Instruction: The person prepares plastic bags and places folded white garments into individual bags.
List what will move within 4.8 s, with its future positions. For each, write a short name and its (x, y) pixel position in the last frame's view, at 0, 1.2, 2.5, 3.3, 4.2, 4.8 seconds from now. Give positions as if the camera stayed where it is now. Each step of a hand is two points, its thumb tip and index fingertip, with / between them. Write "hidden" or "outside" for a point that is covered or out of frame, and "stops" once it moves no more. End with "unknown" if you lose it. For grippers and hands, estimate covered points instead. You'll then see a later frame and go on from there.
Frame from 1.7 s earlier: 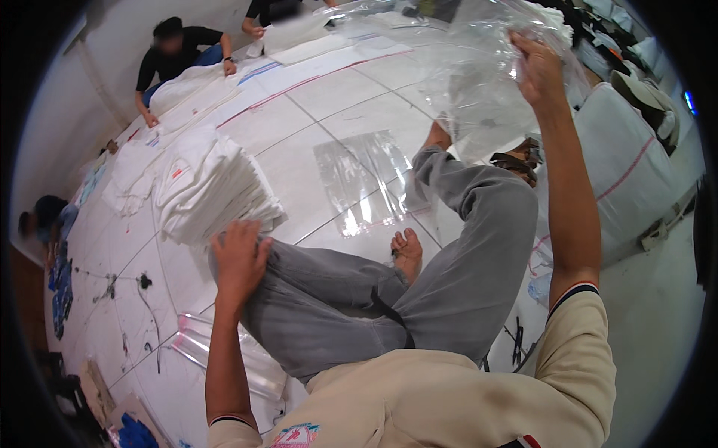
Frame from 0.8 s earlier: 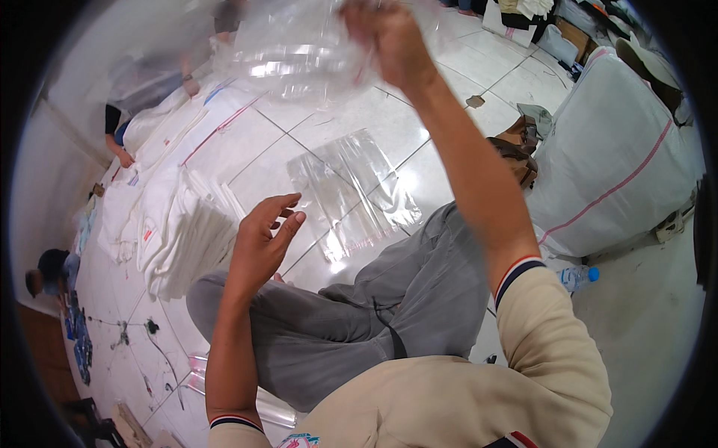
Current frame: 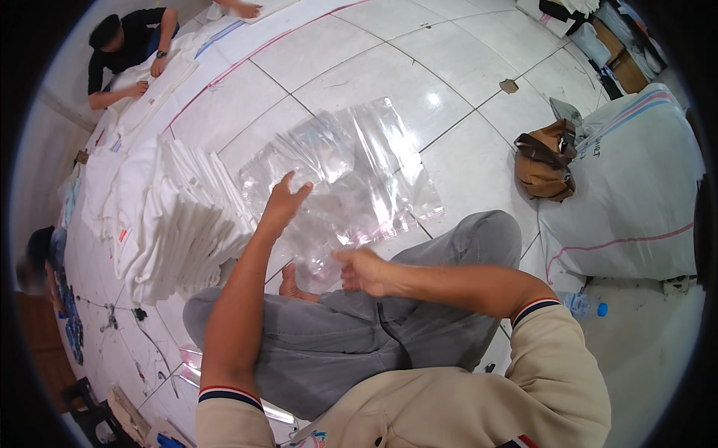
bunch of clear plastic bags: (320, 190) (338, 192) (344, 190) stops
left hand: (310, 186)/(288, 173) (322, 219)/(305, 182) (319, 237)/(297, 237) (333, 196)/(336, 191) (331, 205)/(328, 202) (331, 192)/(329, 192)
right hand: (334, 253)/(339, 258) (350, 212)/(364, 199) (401, 160)/(400, 164) (380, 157)/(372, 162) (393, 145)/(391, 148) (394, 123)/(385, 137)

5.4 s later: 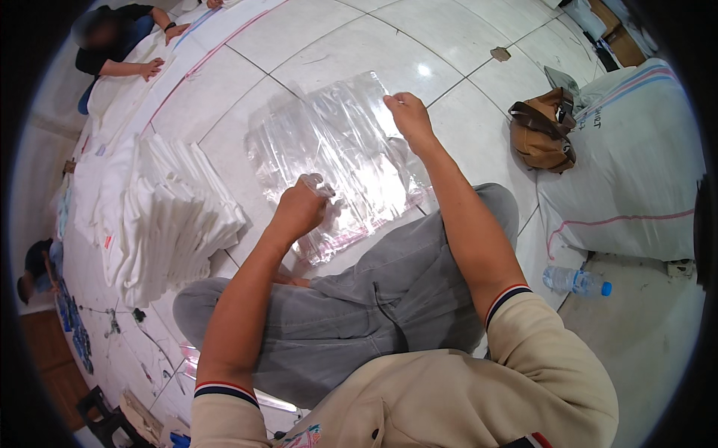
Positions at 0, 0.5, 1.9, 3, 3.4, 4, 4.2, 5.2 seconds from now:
left hand: (323, 200)/(329, 195) (324, 221)/(329, 217) (316, 209)/(307, 172) (346, 195)/(341, 185) (311, 159)/(307, 159) (281, 142)/(278, 144) (302, 161)/(296, 164) (316, 179)/(313, 176)
right hand: (380, 96)/(389, 99) (356, 170)/(364, 162) (389, 150)/(390, 146) (362, 125)/(368, 138) (343, 161)/(358, 164) (365, 152)/(370, 153) (375, 159)/(377, 157) (407, 116)/(413, 104)

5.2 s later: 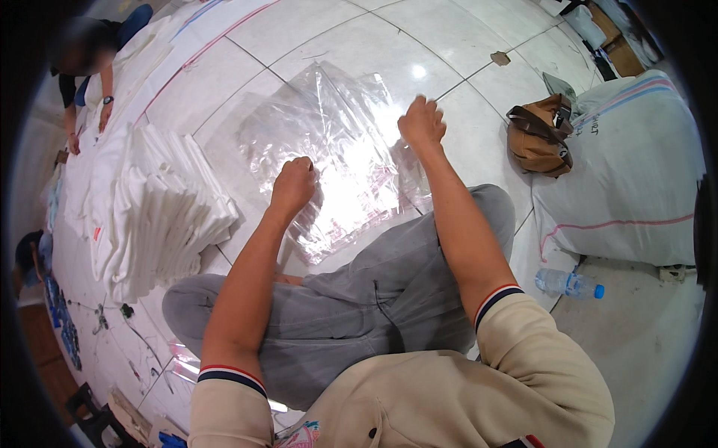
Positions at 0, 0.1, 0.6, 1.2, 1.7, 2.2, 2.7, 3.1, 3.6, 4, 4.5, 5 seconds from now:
bunch of clear plastic bags: (325, 159) (324, 159) (324, 157) (326, 155) (314, 158) (315, 158) (314, 153) (316, 153) (315, 151) (314, 153) (309, 160) (315, 161)
left hand: (311, 175)/(309, 172) (311, 174)/(309, 171) (310, 184)/(311, 174) (301, 180)/(301, 171) (294, 172)/(290, 169) (298, 173)/(295, 169) (328, 207)/(331, 204) (321, 178)/(317, 178) (326, 189)/(331, 178) (323, 200)/(340, 180) (309, 183)/(321, 173) (264, 174)/(251, 170)
right hand: (406, 114)/(413, 104) (379, 120)/(380, 107) (388, 137)/(411, 115) (370, 165)/(360, 151) (340, 192)/(338, 187) (351, 148)/(349, 149) (344, 149)/(361, 144) (366, 134)/(364, 135) (380, 140)/(387, 136) (377, 150)/(383, 145) (352, 169)/(361, 165) (372, 137)/(376, 139)

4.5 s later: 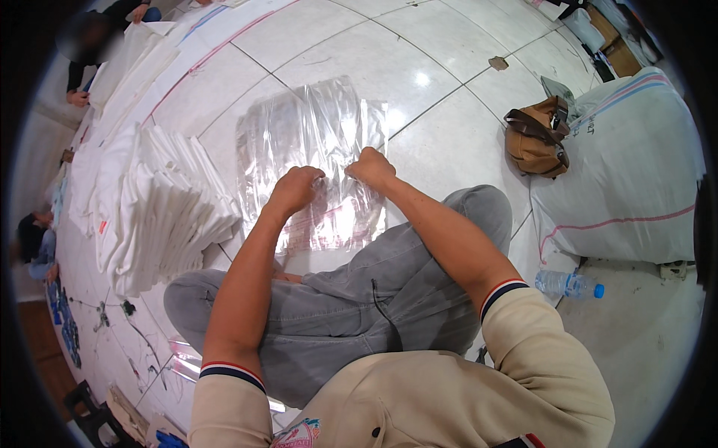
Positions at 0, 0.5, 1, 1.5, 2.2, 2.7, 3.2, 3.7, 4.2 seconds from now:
bunch of clear plastic bags: (311, 162) (317, 164) (333, 162) (344, 159) (346, 162) (336, 168) (340, 154) (365, 73) (325, 147)
left hand: (310, 184)/(322, 175) (267, 176)/(254, 172) (290, 169)/(275, 164) (286, 167)/(267, 156) (310, 186)/(285, 158) (311, 182)/(285, 154) (292, 163)/(259, 155) (287, 135)/(302, 142) (287, 165)/(278, 156)
right hand: (352, 172)/(361, 168) (372, 140)/(376, 143) (375, 137)/(384, 137) (383, 134)/(386, 130) (396, 159)/(413, 147) (373, 163)/(386, 159) (378, 139)/(379, 126) (339, 97)/(334, 77) (363, 150)/(362, 130)

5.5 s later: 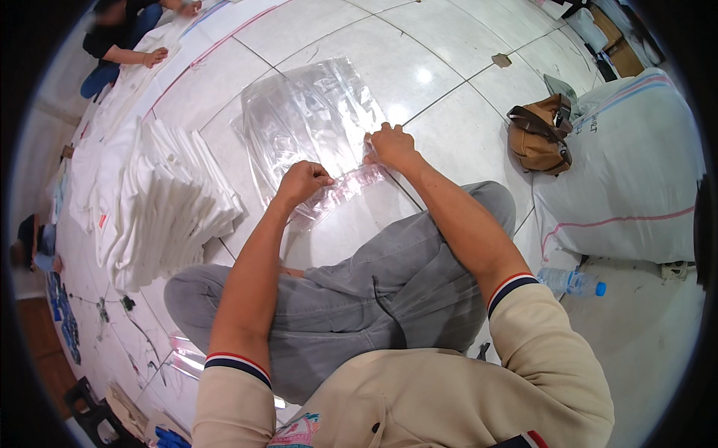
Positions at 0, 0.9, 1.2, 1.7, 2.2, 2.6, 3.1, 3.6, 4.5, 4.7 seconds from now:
left hand: (331, 183)/(326, 181) (324, 176)/(320, 170) (337, 196)/(335, 162) (109, 272)/(95, 261) (121, 277)/(112, 265) (116, 282)/(114, 272) (113, 255)/(121, 265) (99, 268)/(103, 271) (126, 280)/(112, 265) (120, 279)/(111, 264)
right hand: (369, 164)/(372, 144) (352, 167)/(352, 144) (355, 185)/(350, 158) (174, 174)/(163, 158) (139, 188)/(131, 174) (136, 165)/(134, 164) (136, 163)/(137, 163) (128, 154)/(124, 157) (139, 178)/(138, 173) (142, 170)/(138, 170)

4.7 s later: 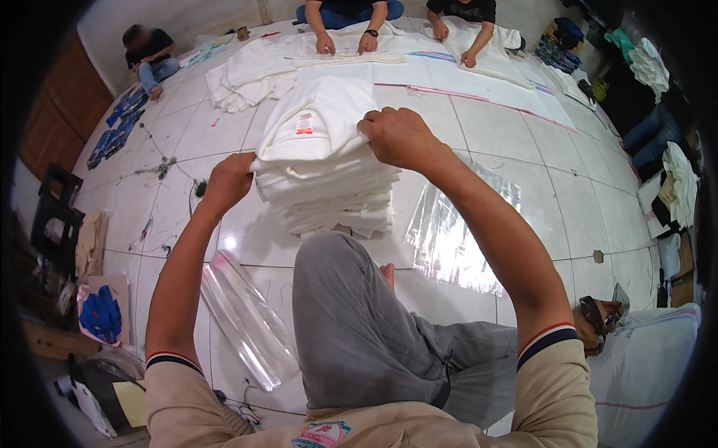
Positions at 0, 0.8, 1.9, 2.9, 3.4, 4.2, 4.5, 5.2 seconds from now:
folded white shirt: (316, 118) (419, 96) (506, 167) (550, 195) (536, 128) (532, 150) (549, 186) (533, 272)
left hand: (246, 171)/(254, 154) outside (530, 144)/(518, 138) (570, 201)/(554, 112) (612, 132)/(586, 44) (590, 123)/(559, 54) (601, 161)/(575, 89) (475, 213)/(472, 180)
right hand: (380, 135)/(373, 130) (572, 42)/(549, 31) (536, 157)/(546, 148) (634, 196)/(618, 144) (505, 223)/(500, 197) (534, 245)/(528, 188) (593, 207)/(578, 161) (557, 247)/(543, 235)

